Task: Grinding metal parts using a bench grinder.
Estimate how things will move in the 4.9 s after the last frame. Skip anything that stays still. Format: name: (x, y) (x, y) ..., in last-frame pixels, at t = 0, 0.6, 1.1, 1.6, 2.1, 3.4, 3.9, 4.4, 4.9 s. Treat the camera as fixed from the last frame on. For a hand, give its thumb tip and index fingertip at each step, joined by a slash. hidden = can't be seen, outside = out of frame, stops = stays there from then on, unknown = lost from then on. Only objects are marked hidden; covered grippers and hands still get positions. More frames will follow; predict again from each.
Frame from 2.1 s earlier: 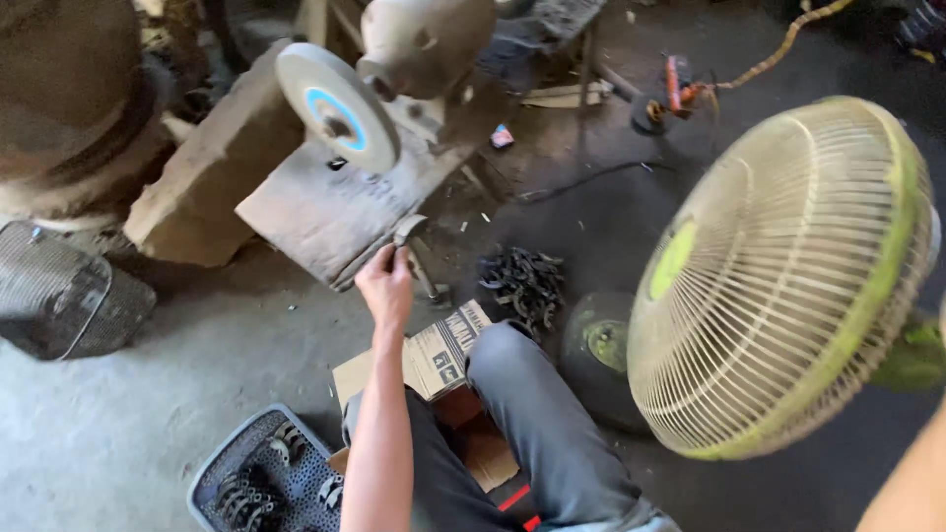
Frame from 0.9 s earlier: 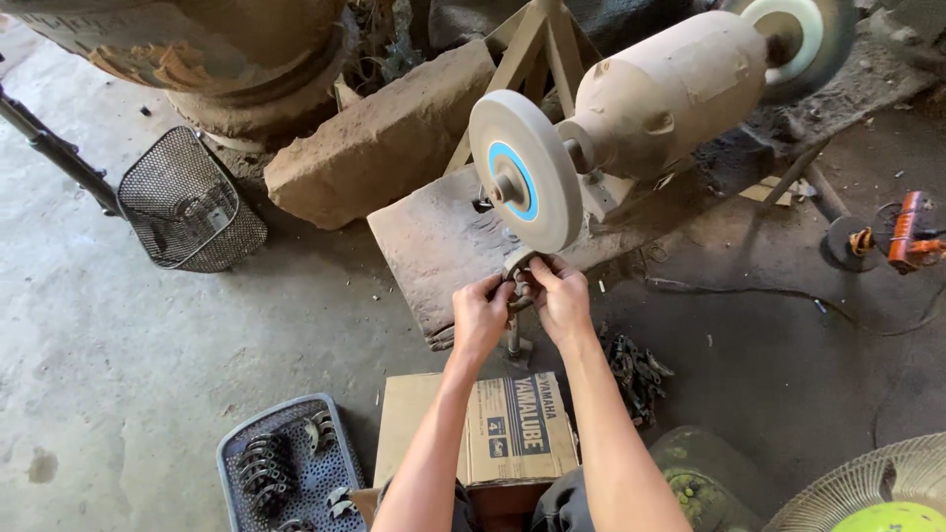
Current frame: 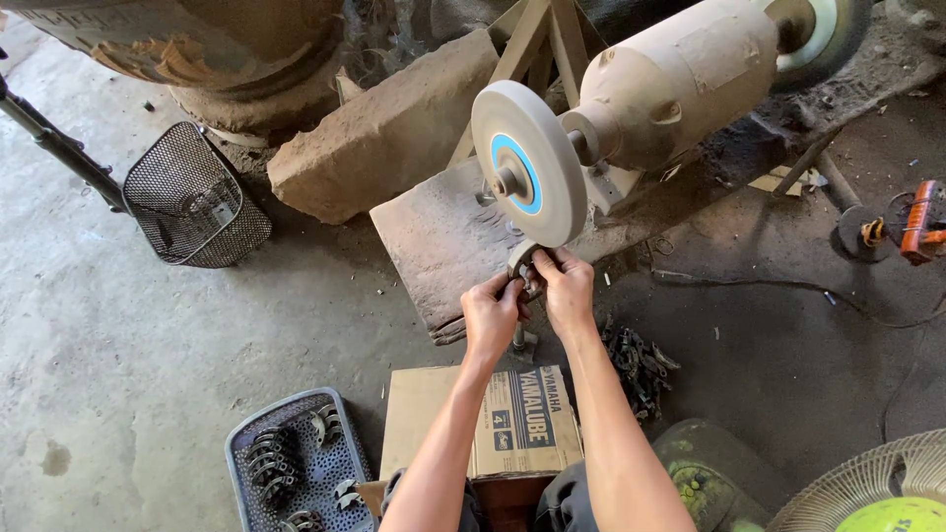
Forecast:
curved metal clutch shoe: (522, 256) (522, 252) (527, 254) (521, 256) (533, 250) (551, 259) (540, 254) stops
left hand: (520, 280)/(527, 278) (515, 272)/(514, 266) (519, 263)/(517, 257) (503, 274)/(497, 262) (525, 263)/(521, 258) (543, 258)/(542, 257) (533, 262)/(530, 256) (525, 266)/(522, 256) (530, 257)/(527, 252)
right hand: (538, 251)/(531, 248) (542, 248)/(535, 243) (553, 245)/(545, 240) (533, 258)/(527, 252) (552, 246)/(547, 238) (576, 243)/(566, 241) (564, 248)/(557, 242) (555, 249)/(550, 240) (564, 242)/(555, 235)

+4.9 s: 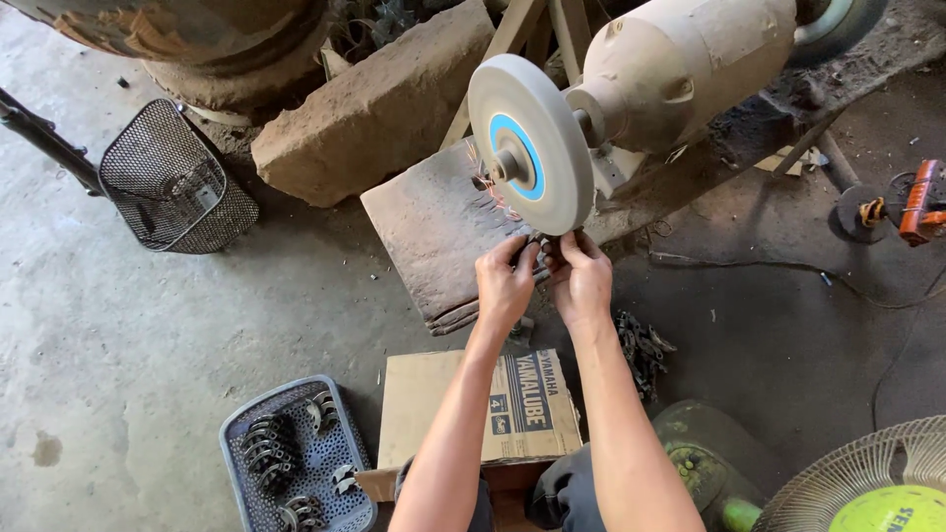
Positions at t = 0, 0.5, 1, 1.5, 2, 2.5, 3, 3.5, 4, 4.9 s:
curved metal clutch shoe: (541, 244) (527, 246) (528, 246) (528, 239) (525, 238) (526, 239) (524, 238) (519, 239) stops
left hand: (533, 246)/(529, 241) (516, 251)/(512, 243) (517, 259)/(513, 250) (522, 259)/(521, 256) (514, 262)/(519, 262) (522, 264)/(529, 265) (518, 260)/(523, 260) (511, 260)/(513, 260) (508, 260)/(508, 257) (505, 259)/(503, 250)
right hand: (568, 230)/(558, 223) (548, 233)/(541, 226) (548, 239)/(540, 229) (547, 232)/(540, 221) (540, 236)/(532, 233) (543, 234)/(536, 228) (541, 233)/(534, 228) (538, 237)/(530, 232) stops

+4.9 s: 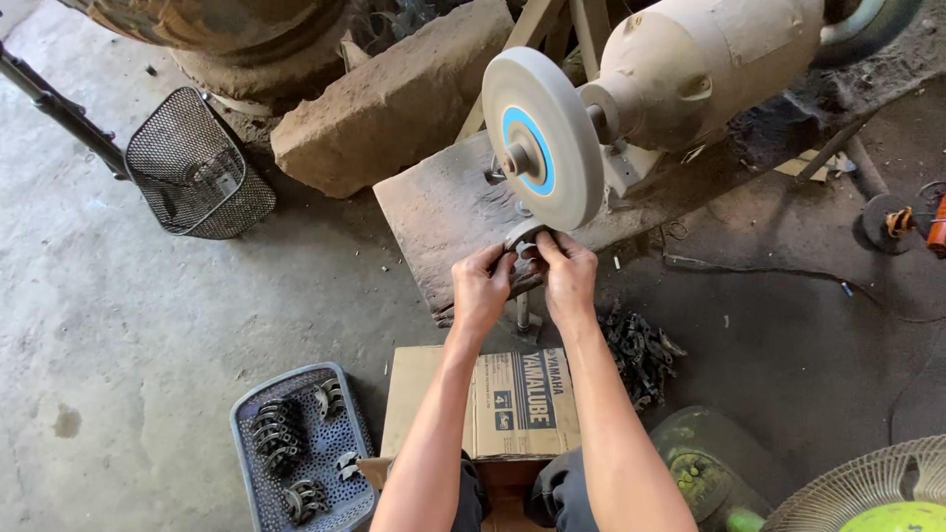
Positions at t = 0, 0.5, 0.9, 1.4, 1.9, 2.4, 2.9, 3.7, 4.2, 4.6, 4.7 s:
curved metal clutch shoe: (522, 233) (529, 236) (525, 233) (563, 234) (529, 237) (537, 243) (532, 241) (453, 304) (426, 306) (348, 350) (334, 364)
left hand: (511, 255)/(509, 246) (517, 252)/(515, 239) (507, 251)/(504, 239) (543, 233)/(545, 238) (524, 257)/(525, 268) (519, 252)/(520, 236) (517, 257)/(517, 240) (459, 338)/(464, 322) (441, 338)/(439, 316) (369, 363)/(367, 355) (353, 375)/(350, 373)
right hand: (541, 234)/(532, 227) (550, 236)/(541, 231) (544, 239)/(533, 234) (581, 240)/(569, 238) (552, 230)/(542, 231) (557, 241)/(548, 238) (553, 236)/(545, 230) (460, 292)/(449, 303) (434, 299)/(430, 316) (371, 350)/(366, 348) (369, 359)/(366, 356)

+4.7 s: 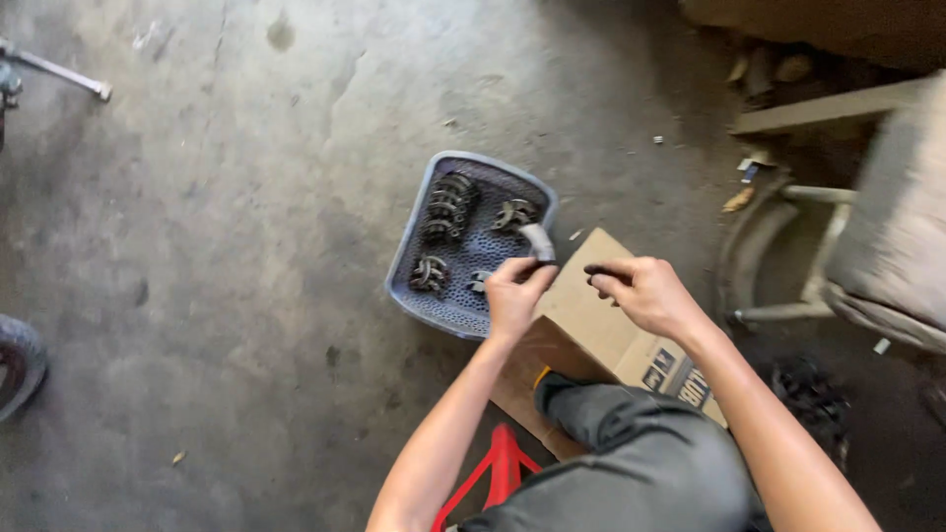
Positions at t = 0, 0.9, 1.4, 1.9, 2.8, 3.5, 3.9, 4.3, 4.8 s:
curved metal clutch shoe: (538, 242) (439, 222) hidden hidden hidden hidden hidden hidden hidden
small dark strip: (599, 270) (612, 274) (826, 414) hidden hidden hidden hidden hidden hidden
left hand: (550, 268)/(545, 262) (456, 210)/(452, 220) outside (939, 523)/(944, 486) (932, 455)/outside outside outside outside outside
right hand: (600, 278)/(591, 268) (605, 280)/(601, 271) (837, 417)/(834, 413) (766, 458)/(774, 455) outside outside outside outside outside

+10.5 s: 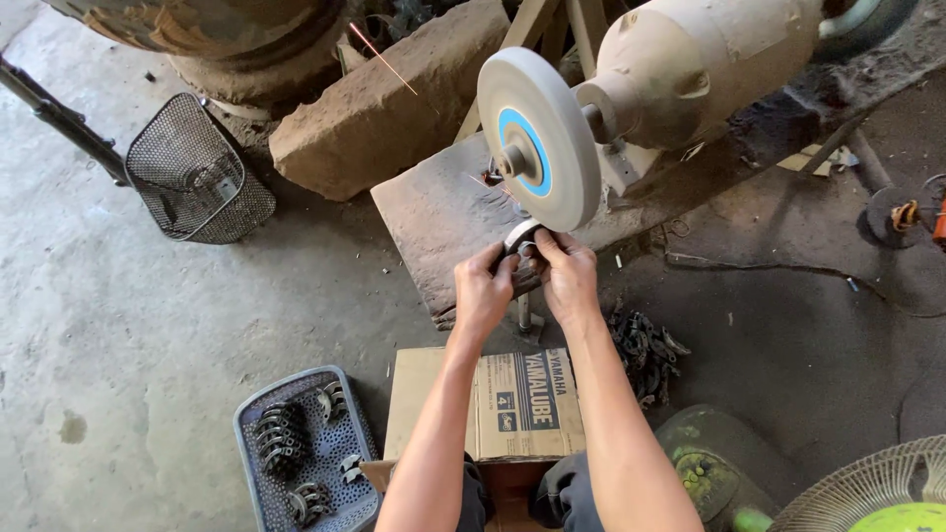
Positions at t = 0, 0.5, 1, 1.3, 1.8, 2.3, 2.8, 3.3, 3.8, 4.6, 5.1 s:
curved metal clutch shoe: (520, 233) (519, 231) (514, 235) (505, 235) (516, 231) (513, 229) (514, 227) (538, 243) (533, 240) (549, 241) (552, 242)
left hand: (511, 258)/(509, 247) (509, 254)/(505, 240) (505, 250)/(500, 235) (486, 257)/(480, 238) (506, 254)/(503, 241) (502, 249)/(497, 234) (499, 248)/(493, 230) (535, 256)/(532, 252) (530, 249)/(527, 243) (542, 246)/(533, 239) (545, 247)/(539, 240)
right hand: (541, 232)/(536, 224) (540, 232)/(533, 225) (540, 231)/(533, 224) (522, 240)/(513, 234) (536, 231)/(528, 226) (537, 232)/(531, 224) (535, 232)/(527, 226) (565, 232)/(556, 226) (559, 224)/(551, 216) (577, 224)/(569, 217) (580, 227)/(571, 217)

